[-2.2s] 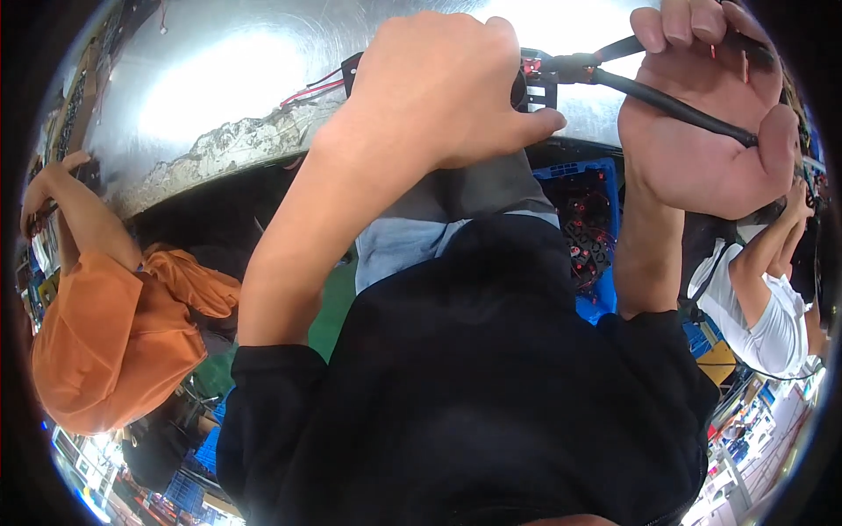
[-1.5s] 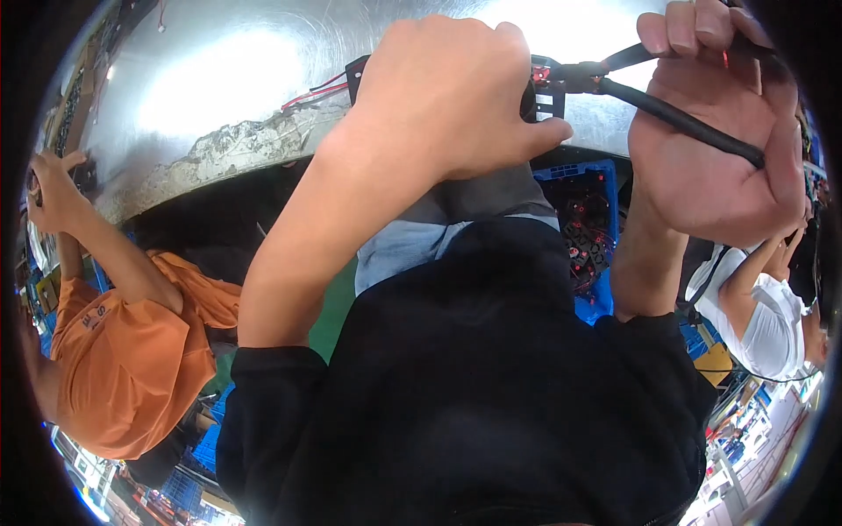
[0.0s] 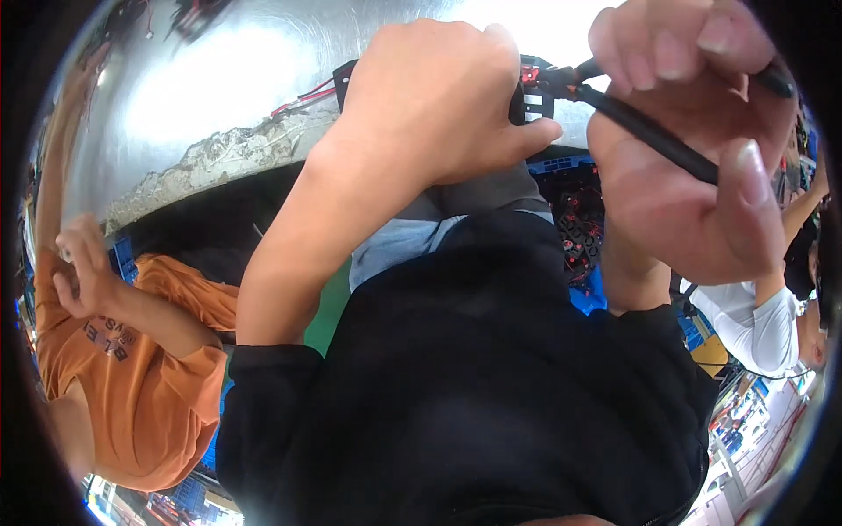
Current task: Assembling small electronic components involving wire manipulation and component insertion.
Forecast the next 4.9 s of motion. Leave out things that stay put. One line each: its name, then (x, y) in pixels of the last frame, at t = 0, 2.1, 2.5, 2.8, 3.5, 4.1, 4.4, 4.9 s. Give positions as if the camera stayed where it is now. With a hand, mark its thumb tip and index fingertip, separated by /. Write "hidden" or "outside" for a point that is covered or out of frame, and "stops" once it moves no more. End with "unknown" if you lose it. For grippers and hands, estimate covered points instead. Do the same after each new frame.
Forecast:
black-handled cutting pliers: (574, 84) (567, 42) (615, 79) (685, 57) (575, 33) (584, 65) (583, 64) (592, 71)
left hand: (533, 120)/(480, 77) (533, 124)/(482, 82) (541, 127)/(493, 85) (553, 130)/(508, 86) (534, 134)/(475, 80) (537, 131)/(474, 82) (539, 129)/(478, 80) (548, 139)/(486, 87)

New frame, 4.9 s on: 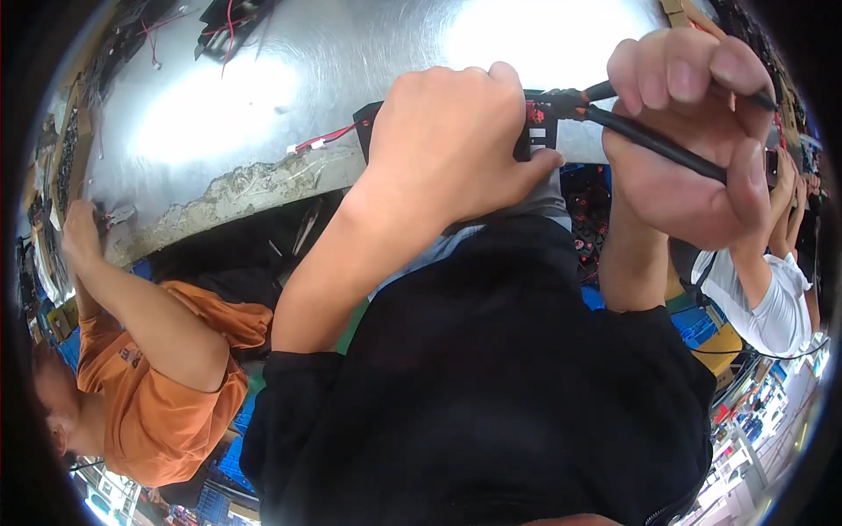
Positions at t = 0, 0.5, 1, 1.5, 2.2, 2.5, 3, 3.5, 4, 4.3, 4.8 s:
black-handled cutting pliers: (579, 105) (579, 113) (579, 135) (579, 134) (579, 109) (583, 96) (584, 50) (583, 32) stops
black fan panel with wires: (531, 131) (533, 130) (537, 130) (543, 136) (547, 135) (549, 131) (514, 134) (640, 221) hidden hidden hidden
black fan panel with wires: (233, 26) (233, 26) (233, 26) (233, 26) (233, 26) (233, 26) (233, 26) (233, 26) (233, 10) (326, 0) (550, 229)
left hand: (548, 154)/(486, 110) (546, 154)/(488, 111) (558, 155)/(489, 109) (566, 158)/(497, 108) (557, 152)/(497, 110) (551, 154)/(498, 113) (540, 164)/(498, 117) (639, 236)/(627, 184) outside/(202, 14) outside/(329, 14) (537, 228)/(487, 156)
right hand: (770, 168)/(725, 48) (743, 265)/(736, 163) (752, 277)/(770, 121) (760, 259)/(756, 107) (775, 90)/(715, 5) (759, 66)/(725, 12) (689, 75)/(663, 60) (638, 247)/(653, 191) (643, 220)/(648, 205) (607, 184)/(618, 152) (563, 174)/(569, 112)

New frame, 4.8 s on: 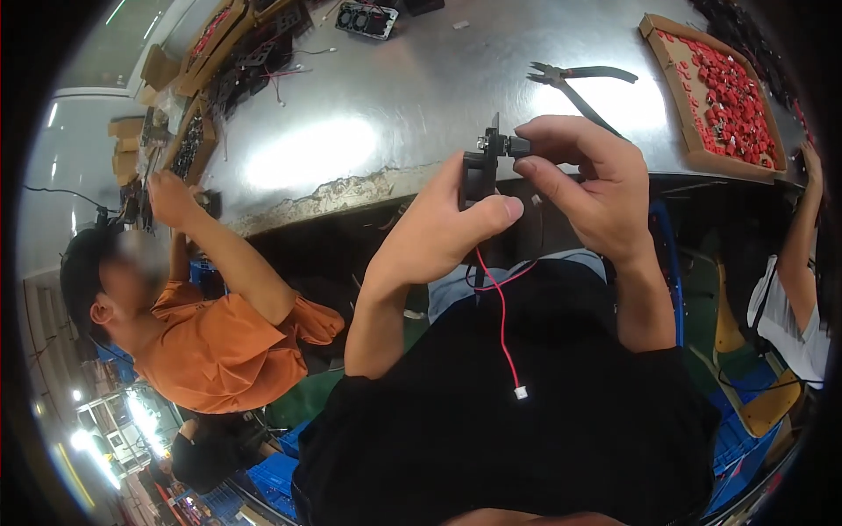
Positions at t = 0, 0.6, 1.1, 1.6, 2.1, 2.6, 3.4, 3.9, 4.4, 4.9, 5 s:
black fan panel with wires: (484, 171) (503, 174) (516, 197) (508, 182) (481, 181) (488, 189) (551, 178) (571, 198) (527, 176) (497, 173) (493, 169)
red terminal connector: hidden hidden hidden hidden hidden hidden hidden hidden hidden (572, 152) (555, 147)
left hand: (518, 204)/(499, 174) (526, 210)/(500, 166) (547, 228)/(536, 189) (537, 219)/(516, 170) (512, 215)/(487, 175) (519, 224)/(488, 177) (553, 242)/(537, 216) (561, 217)/(580, 146) (558, 207)/(563, 146) (521, 203)/(535, 138) (513, 208)/(528, 143)
right hand: (528, 165)/(522, 126) (545, 137)/(543, 182) (548, 207)/(543, 188) (537, 166)/(540, 190) (501, 160)/(510, 180) (504, 163)/(501, 175) (593, 180)/(578, 184) (674, 165)/(651, 169) (714, 117)/(720, 113) (584, 161)/(579, 133) (568, 159)/(564, 134)

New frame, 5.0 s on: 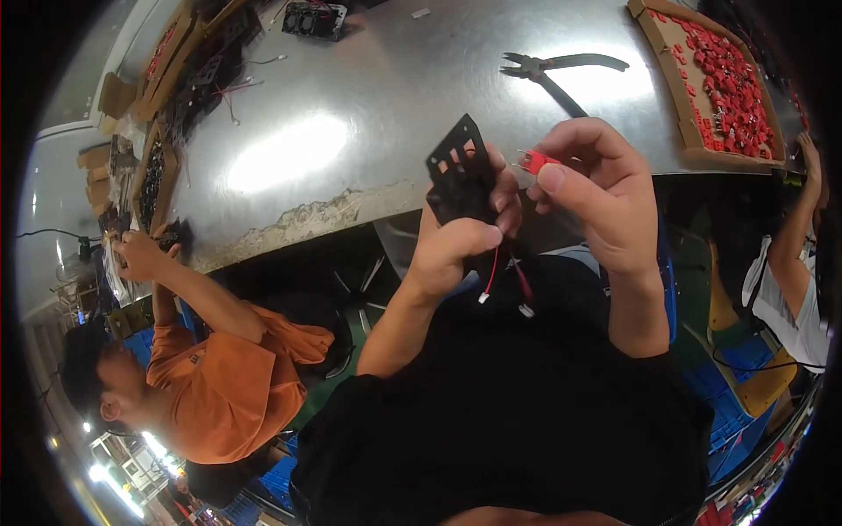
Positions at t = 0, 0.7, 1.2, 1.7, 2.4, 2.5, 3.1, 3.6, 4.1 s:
black fan panel with wires: (463, 184) (430, 195) (446, 211) (422, 193) (429, 213) (433, 214) (442, 222) (453, 192) (463, 175)
red terminal connector: (534, 162) (490, 190) (488, 212) (478, 219) (471, 198) (476, 193) (459, 192) (454, 166) (463, 157)
left hand: (488, 238)/(502, 156) (485, 211)/(453, 156) (476, 227)/(459, 171) (467, 215)/(451, 164) (456, 245)/(464, 186) (462, 253)/(473, 194) (462, 254)/(464, 209) (456, 227)/(437, 185) (446, 203)/(432, 164)
right hand: (550, 178)/(545, 145) (509, 205)/(502, 171) (496, 178)/(489, 219) (496, 202)/(489, 249) (473, 210)/(491, 216) (475, 201)/(493, 205) (468, 203)/(496, 190) (485, 188)/(478, 164) (515, 178)/(493, 126)

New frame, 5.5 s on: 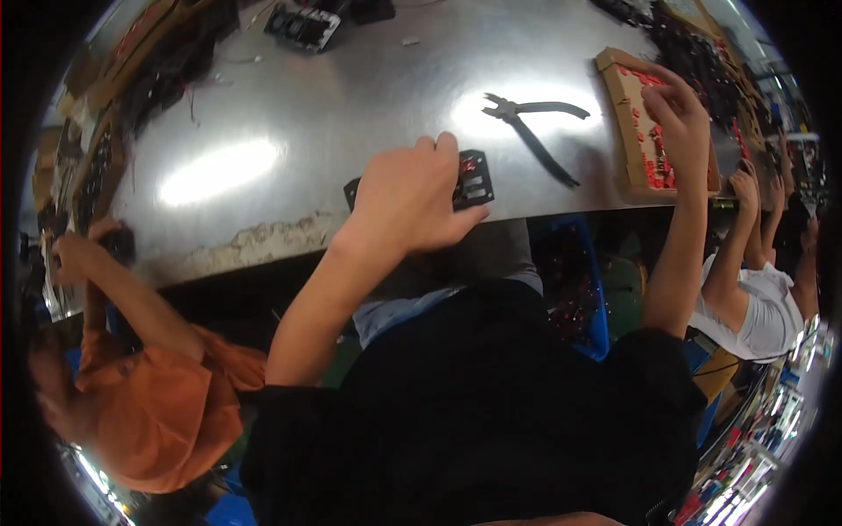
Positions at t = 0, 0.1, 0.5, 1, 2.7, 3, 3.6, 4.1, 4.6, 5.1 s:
black-handled cutting pliers: (516, 112) (516, 112) (516, 112) (516, 112) (543, 163) (503, 141) (490, 154) (499, 159) (506, 156) (508, 158)
small red retaining clip: hidden (576, 116) (532, 135) (470, 165) stops
left hand: (473, 206)/(434, 165) (471, 206)/(430, 168) (470, 206)/(436, 172) (483, 207)/(440, 158) (464, 205)/(435, 161) (452, 201)/(431, 163) (474, 206)/(436, 164) (487, 204)/(438, 165) stops
right hand: (641, 91)/(640, 79) (587, 121)/(580, 103) (481, 171)/(470, 154) (479, 170)/(473, 150) (606, 56)/(580, 49) (651, 42)/(587, 50) (604, 40)/(527, 70) (622, 55)/(567, 69) (640, 84)/(569, 46) (646, 77)/(588, 49)

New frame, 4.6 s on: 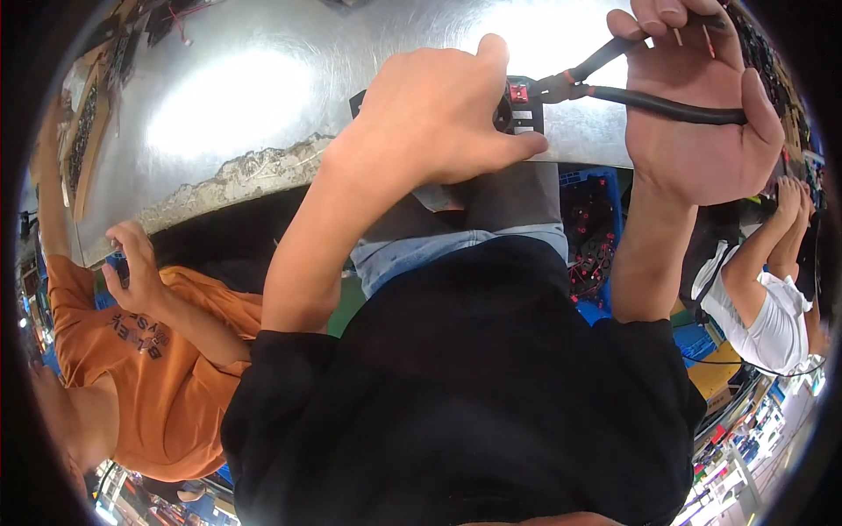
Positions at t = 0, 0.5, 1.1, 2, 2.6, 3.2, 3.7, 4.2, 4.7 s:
black-handled cutting pliers: (574, 87) (570, 91) (540, 97) (514, 22) (526, 42) (548, 67) (550, 68) (548, 71) (526, 76)
black fan panel with wires: (510, 112) (514, 114) (517, 116) (346, 79) (507, 100) (517, 111) stops
left hand: (537, 138)/(474, 83) (534, 139)/(477, 81) (534, 135)/(480, 78) (527, 124)/(536, 72) (519, 123)/(486, 59) (532, 135)/(477, 77) (534, 137)/(480, 76) (525, 140)/(485, 78) (530, 139)/(491, 77)

